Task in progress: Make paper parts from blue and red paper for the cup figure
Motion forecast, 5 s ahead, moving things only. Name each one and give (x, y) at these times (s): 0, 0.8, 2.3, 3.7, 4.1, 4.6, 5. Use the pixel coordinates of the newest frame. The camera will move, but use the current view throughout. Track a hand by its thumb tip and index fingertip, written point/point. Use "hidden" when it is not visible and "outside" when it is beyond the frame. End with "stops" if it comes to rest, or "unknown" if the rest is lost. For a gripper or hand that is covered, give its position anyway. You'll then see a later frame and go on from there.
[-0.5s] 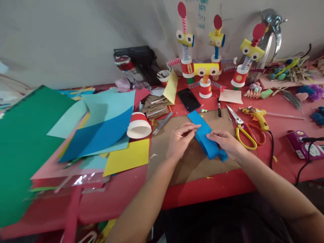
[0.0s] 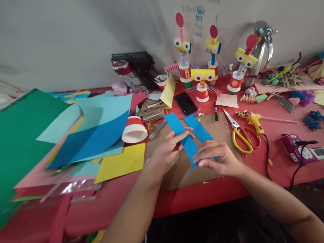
blue paper strip: (186, 140) (199, 136) (198, 132) stops
left hand: (191, 131)/(188, 133) (198, 136)/(200, 131) (192, 135)/(187, 135) stops
right hand: (198, 164)/(195, 169) (204, 134)/(204, 141) (205, 140)/(199, 139) (210, 139)/(199, 142) (207, 138)/(203, 135) (202, 141)/(200, 137) (205, 139)/(200, 141)

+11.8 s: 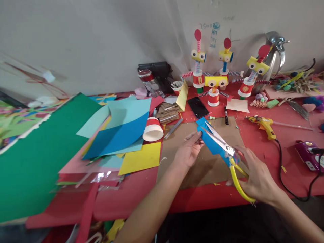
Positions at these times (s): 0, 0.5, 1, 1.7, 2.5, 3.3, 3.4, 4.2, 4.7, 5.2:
yellow and red handled scissors: (232, 155) (228, 154) (228, 155) (228, 157) (228, 155) (239, 148) (244, 144) (247, 140) stops
blue paper strip: (206, 131) (203, 130) (203, 129) (202, 128) (201, 129) (205, 129) (205, 130) (206, 131) (207, 135) (205, 140)
left hand: (204, 130)/(199, 135) (202, 131)/(197, 134) (202, 130)/(198, 133) (202, 131)/(197, 132) (203, 134)/(198, 133) (202, 132)/(196, 134) (201, 131)/(195, 133) (204, 134)/(198, 134) (201, 134)/(198, 134) (204, 149)/(205, 133)
right hand: (230, 174)/(232, 149) (228, 169)/(228, 147) (229, 166)/(228, 149) (228, 169)/(227, 150) (228, 166)/(228, 146) (240, 157)/(239, 144) (245, 152)/(247, 141) (208, 137)/(206, 139) (208, 141)/(206, 136) (207, 144)/(203, 147)

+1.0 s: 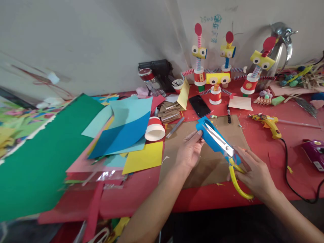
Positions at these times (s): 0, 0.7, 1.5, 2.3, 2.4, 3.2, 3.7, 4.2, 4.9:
yellow and red handled scissors: (231, 155) (231, 157) (231, 155) (242, 148) (248, 144) (250, 139) stops
blue paper strip: (205, 128) (204, 128) (203, 128) (207, 129) (207, 129) (208, 131) (209, 135) (207, 139) (202, 143)
left hand: (204, 130)/(200, 133) (204, 130)/(199, 131) (206, 133)/(200, 132) (204, 131)/(198, 133) (203, 130)/(197, 133) (206, 134)/(200, 133) (203, 133)/(200, 133) (206, 149)/(207, 133) (204, 151)/(204, 140)
right hand: (232, 167)/(231, 148) (231, 169)/(230, 149) (231, 166)/(231, 146) (244, 157)/(242, 144) (248, 152)/(251, 140) (210, 137)/(208, 139) (210, 141)/(209, 136) (210, 144)/(205, 146) (209, 147)/(205, 144)

